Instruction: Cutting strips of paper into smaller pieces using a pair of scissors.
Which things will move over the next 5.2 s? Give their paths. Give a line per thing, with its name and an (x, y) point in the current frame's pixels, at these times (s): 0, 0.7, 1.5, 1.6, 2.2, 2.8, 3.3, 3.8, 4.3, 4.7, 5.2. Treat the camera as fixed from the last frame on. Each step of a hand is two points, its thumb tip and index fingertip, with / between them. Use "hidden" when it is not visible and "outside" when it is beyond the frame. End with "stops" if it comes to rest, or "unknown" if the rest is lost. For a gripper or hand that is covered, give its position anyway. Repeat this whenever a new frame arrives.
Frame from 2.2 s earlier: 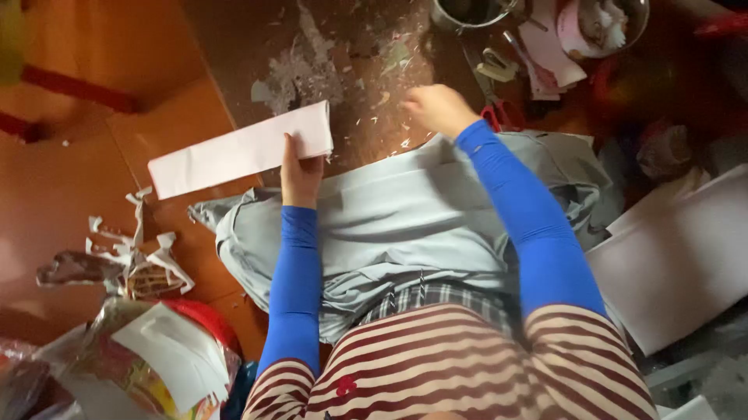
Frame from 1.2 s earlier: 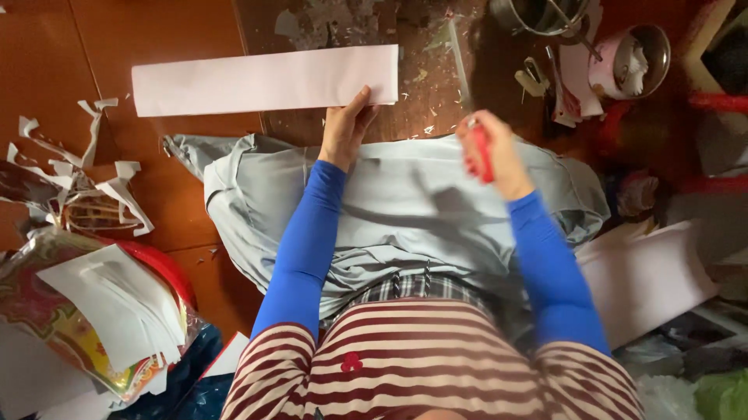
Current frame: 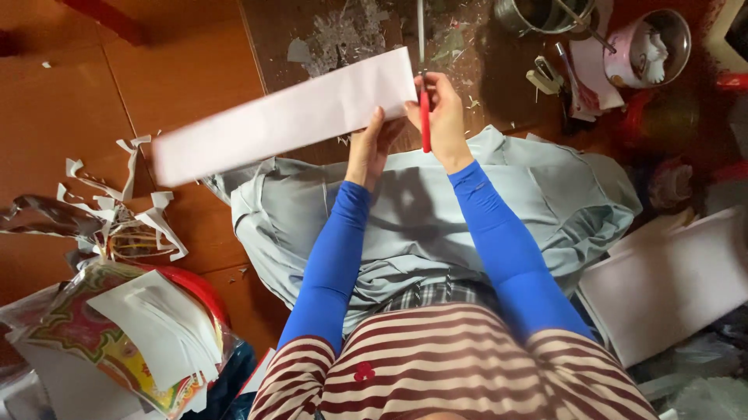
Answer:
folded pale pink paper stack: (284, 118) (292, 119) (289, 126) (292, 124) (295, 127) (294, 118) (351, 96) (464, 85) (448, 134) (455, 159) (449, 186)
red-handled scissors: (423, 82) (418, 145) (416, 143) (417, 136) (416, 118) (484, 55) (493, 83) stops
thin paper trimming: hidden hidden hidden hidden hidden (403, 66) (257, 118) (261, 132) stops
left hand: (378, 110)/(385, 102) (385, 105)/(389, 102) (386, 109)/(387, 105) (392, 112)/(396, 110) (393, 114)/(399, 114) (385, 105)/(382, 97) (422, 180)/(424, 174) (403, 233)/(412, 221) (414, 179)/(417, 170) (430, 190)/(432, 166) (436, 186)/(444, 159)
right hand: (405, 103)/(417, 80) (404, 157)/(408, 151) (402, 151)/(409, 157) (403, 142)/(409, 151) (402, 120)/(403, 129) (459, 95)/(471, 79) (448, 67)/(454, 42) (475, 152)/(462, 129) (468, 171)/(459, 157) (481, 171)/(469, 161) (477, 176)/(465, 158)

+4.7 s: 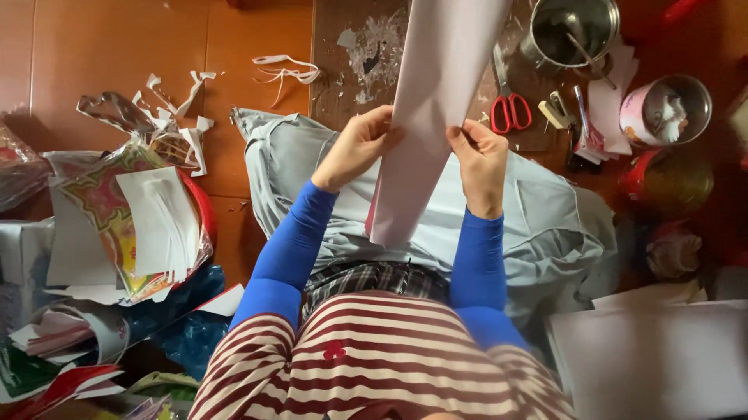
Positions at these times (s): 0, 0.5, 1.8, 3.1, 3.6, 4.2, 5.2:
folded pale pink paper stack: (430, 111) (421, 136) (433, 118) (374, 103) (424, 116) (429, 161) (426, 169)
left hand: (400, 131)/(410, 113) (407, 129)/(421, 110) (404, 127)/(416, 120) (321, 81)/(322, 80) (347, 120)/(358, 101) (434, 151)/(429, 150) (434, 142)/(434, 141)
right hand: (451, 127)/(446, 121) (447, 133)/(442, 117) (447, 135)/(443, 136) (432, 146)/(441, 129) (463, 131)/(472, 129) (454, 143)/(472, 138) (447, 140)/(453, 138)

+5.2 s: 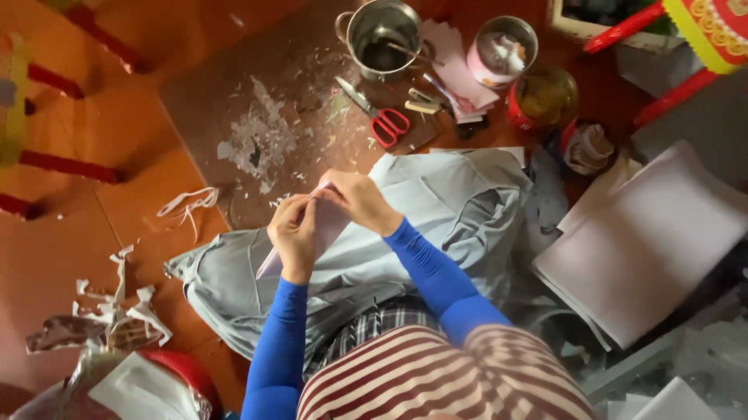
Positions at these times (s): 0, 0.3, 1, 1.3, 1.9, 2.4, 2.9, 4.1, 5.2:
folded pale pink paper stack: (321, 224) (326, 229) (340, 216) (342, 215) (332, 201) (335, 190) (334, 179) (330, 183) (337, 169)
left hand: (312, 201)/(313, 200) (317, 223)/(307, 226) (283, 246)/(286, 239) (286, 251)/(287, 244) (286, 230)/(282, 213) (301, 230)/(307, 222) (292, 218)/(297, 208) (275, 175)/(299, 176) (286, 184)/(307, 184)
right hand: (320, 193)/(324, 188) (335, 183)/(341, 182) (366, 156)/(374, 155) (368, 154)/(377, 154) (379, 144)/(383, 147) (389, 137)/(393, 141) (394, 133)/(397, 137) (367, 137)/(375, 146) (389, 130)/(396, 140)

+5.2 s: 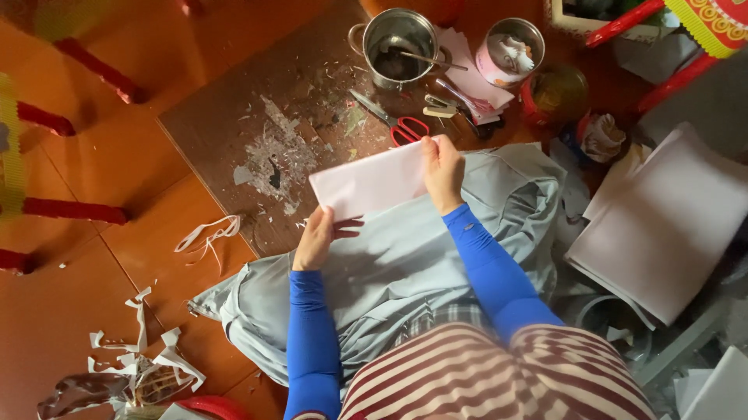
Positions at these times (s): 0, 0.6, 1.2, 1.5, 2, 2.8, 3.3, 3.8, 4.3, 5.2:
folded pale pink paper stack: (373, 182) (373, 176) (363, 179) (355, 170) (358, 171) (333, 195) (297, 187) (290, 200) stops
red-handled scissors: (394, 123) (394, 123) (394, 123) (394, 123) (394, 123) (394, 123) (394, 123) (387, 122) (401, 137) (315, 217)
left hand: (323, 204)/(341, 200) (328, 204)/(345, 213) (311, 201)/(322, 194) (303, 200)/(301, 181) (309, 199)/(305, 181) (354, 222)/(347, 204) (289, 205)/(286, 198) (289, 205)/(292, 201) stops
right hand: (424, 138)/(429, 146) (428, 134)/(431, 144) (417, 141)/(409, 150) (405, 143)/(388, 154) (404, 146)/(399, 123) (381, 177)/(382, 136) (394, 131)/(387, 94) (402, 145)/(400, 127) (409, 150)/(405, 131) (318, 216)/(317, 233)

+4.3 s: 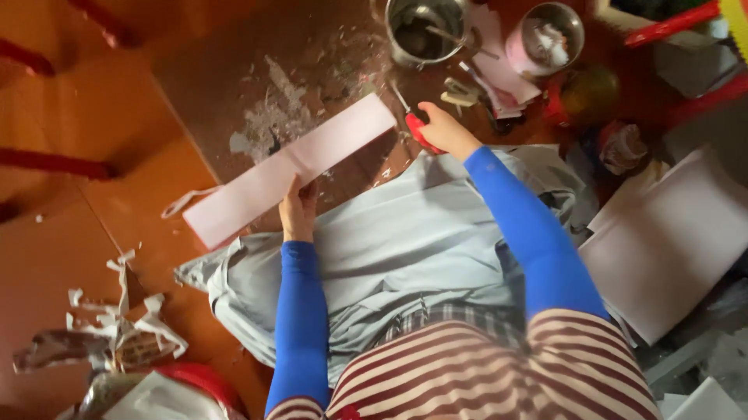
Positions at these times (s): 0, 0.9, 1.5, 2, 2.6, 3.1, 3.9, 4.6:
folded pale pink paper stack: (292, 169) (289, 167) (293, 164) (300, 169) (299, 169) (243, 205) (376, 172) (401, 173)
red-handled scissors: (413, 118) (305, 195) (316, 198) (316, 189) (315, 184) (311, 184) (431, 115) (431, 115)
left hand: (293, 177)/(294, 170) (289, 175)/(290, 173) (295, 175)/(293, 173) (303, 178)/(301, 178) (300, 181)/(306, 180) (291, 184)/(291, 180) (387, 220)/(388, 206) (367, 200)/(366, 189)
right hand: (419, 132)/(417, 111) (316, 196)/(312, 212) (314, 207)/(322, 215) (315, 200)/(319, 203) (315, 196)/(309, 194) (307, 197)/(312, 194) (393, 168)/(404, 173) (423, 174)/(415, 173)

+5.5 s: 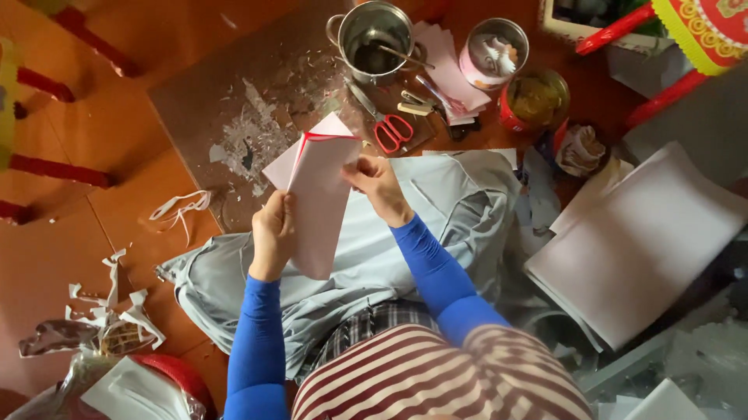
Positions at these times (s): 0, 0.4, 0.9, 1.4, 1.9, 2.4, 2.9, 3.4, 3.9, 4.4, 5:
folded pale pink paper stack: (319, 203) (319, 207) (314, 206) (317, 218) (319, 230) (301, 198) (302, 189) (310, 196) (336, 251) (309, 205) (331, 200)
left hand: (289, 194)/(296, 198) (291, 201)/(294, 202) (295, 219)/(297, 211) (306, 257)/(313, 249) (304, 262)/(293, 225) (298, 216)/(302, 216) (291, 209)/(299, 197) (299, 223)/(307, 207) (296, 247)/(311, 234) (286, 234)/(293, 230) (298, 218)/(289, 202)
right hand: (345, 169)/(345, 179) (354, 155)/(352, 171) (331, 200)/(314, 178) (355, 238)/(353, 234) (359, 240)/(355, 235) (375, 145)/(380, 148) (333, 189)/(341, 194) (336, 200)/(325, 201) (355, 216)/(347, 222) (339, 200)/(333, 182) (355, 187)/(355, 185)

